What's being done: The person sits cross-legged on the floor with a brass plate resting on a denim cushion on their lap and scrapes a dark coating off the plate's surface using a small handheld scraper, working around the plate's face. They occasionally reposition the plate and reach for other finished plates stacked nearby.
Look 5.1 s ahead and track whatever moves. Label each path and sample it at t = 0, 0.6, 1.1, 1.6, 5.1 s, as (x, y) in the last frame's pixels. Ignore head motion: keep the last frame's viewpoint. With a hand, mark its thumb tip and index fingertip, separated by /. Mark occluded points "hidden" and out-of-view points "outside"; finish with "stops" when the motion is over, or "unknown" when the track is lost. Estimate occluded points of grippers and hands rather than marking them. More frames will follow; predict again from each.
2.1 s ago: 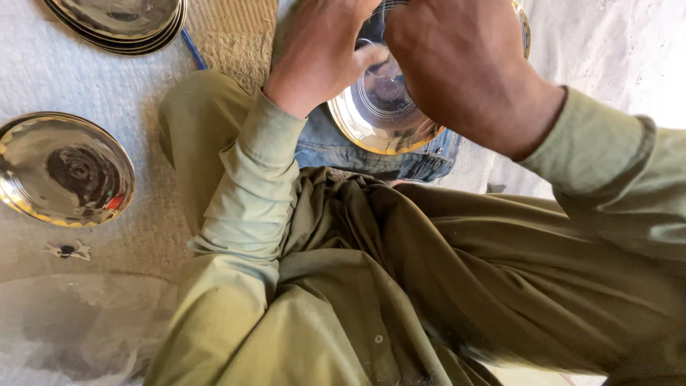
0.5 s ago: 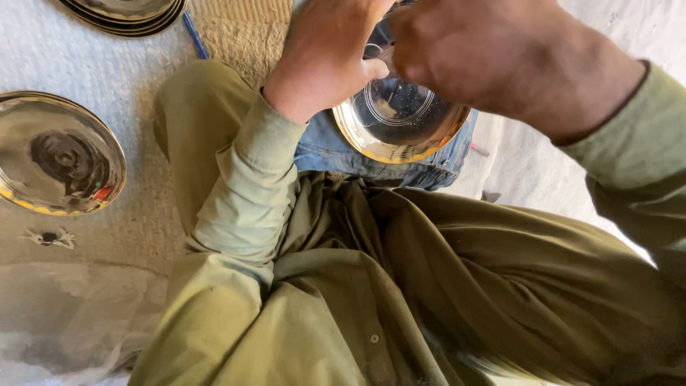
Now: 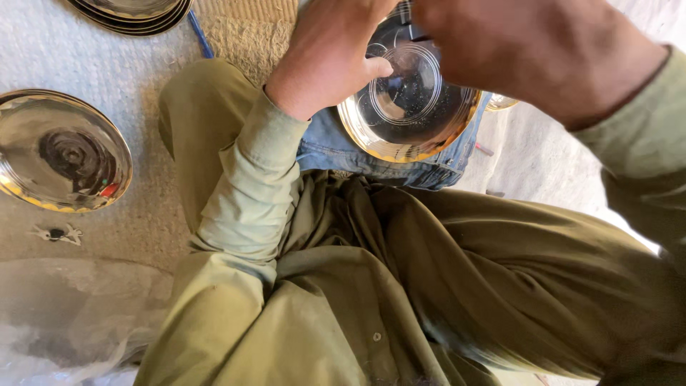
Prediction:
two-pronged metal scraper: (407, 17) hidden hidden (454, 63) (458, 68)
right hand: (435, 35)/(439, 34) (454, 34)/(470, 47) (455, 40)/(449, 41) (455, 78)/(458, 44) (453, 80)/(459, 49)

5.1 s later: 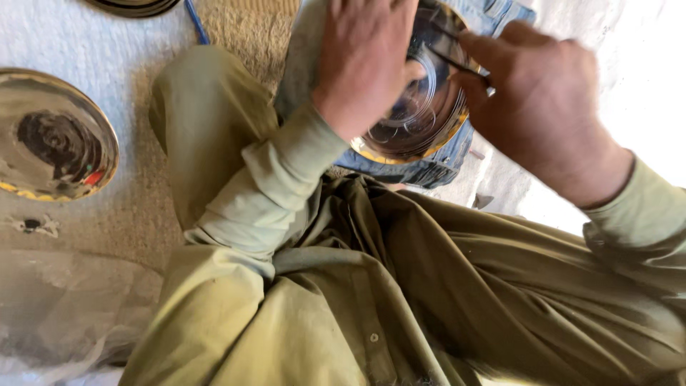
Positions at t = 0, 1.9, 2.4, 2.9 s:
left hand: (433, 62)/outside (399, 69)/(389, 23) unknown
right hand: (455, 77)/(462, 45) (454, 58)/(470, 75) (460, 60)/(462, 61) (454, 86)/(459, 55)

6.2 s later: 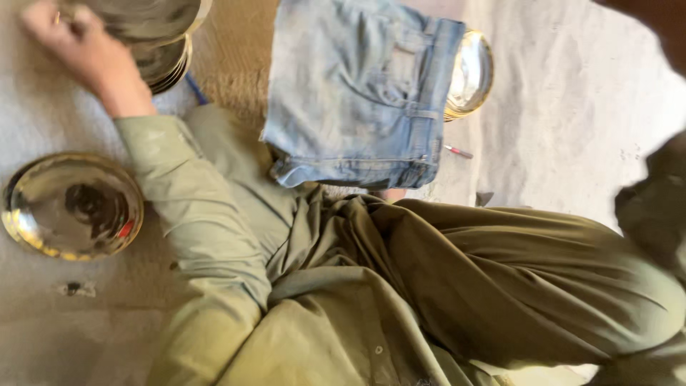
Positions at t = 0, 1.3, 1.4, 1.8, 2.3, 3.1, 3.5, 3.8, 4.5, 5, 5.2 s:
brass plate with gold rim: (145, 9) (112, 23) stops
two-pronged metal scraper: hidden (535, 127) (530, 132) (493, 149) (477, 177) (509, 155) (499, 198) (510, 191) (533, 175) (491, 92) (503, 97)
left hand: (74, 10)/(47, 2) (192, 74)/(177, 48) (195, 122)/(195, 101) (204, 221)/(200, 197) (196, 226)/(192, 204) (216, 225)/(199, 204) (211, 226)/(194, 205) (208, 219)/(192, 199) (193, 212)/(178, 196) (221, 120)/(179, 92) (218, 109)/(189, 80)
right hand: (565, 23)/outside (528, 135)/(527, 127) (527, 137)/(521, 132) (504, 141)/(495, 136) (477, 171)/(478, 165) (495, 158)/(500, 151) (483, 201)/(487, 197) (456, 202)/(459, 200) (508, 175)/(515, 173) (466, 91)/(487, 96) (472, 96)/(484, 96)

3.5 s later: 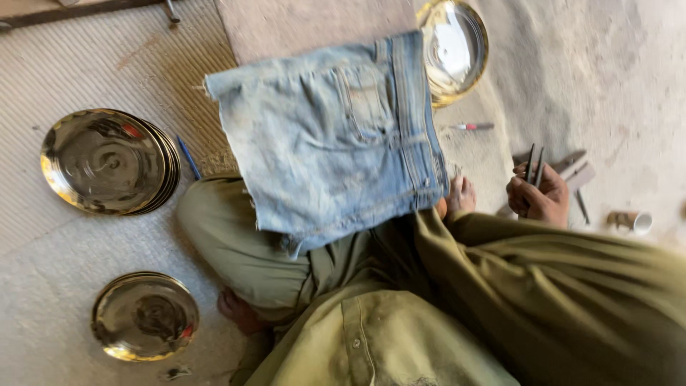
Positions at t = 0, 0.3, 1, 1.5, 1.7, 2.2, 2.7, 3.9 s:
two-pronged metal scraper: (534, 172) (545, 158) (571, 128) (490, 49) (506, 48) (664, 80) (418, 102) (371, 126)
brass plate with gold rim: (450, 46) (450, 46) (450, 46) (444, 43) (449, 48) (581, 14) (350, 146) (349, 146)
left hand: (258, 287)/(238, 274) (254, 281)/(234, 268) (237, 284)/(220, 273) (224, 209)/(179, 203) (217, 199)/(182, 187) (219, 203)/(184, 192) (251, 182)/(224, 165) (356, 118)/(305, 79)
right hand: (516, 180)/(520, 174) (486, 190)/(489, 186) (539, 137)/(548, 131) (460, 61)/(487, 54) (469, 61)/(484, 55) (603, 49)/(622, 49) (402, 112)/(416, 95) (374, 143)/(372, 112)

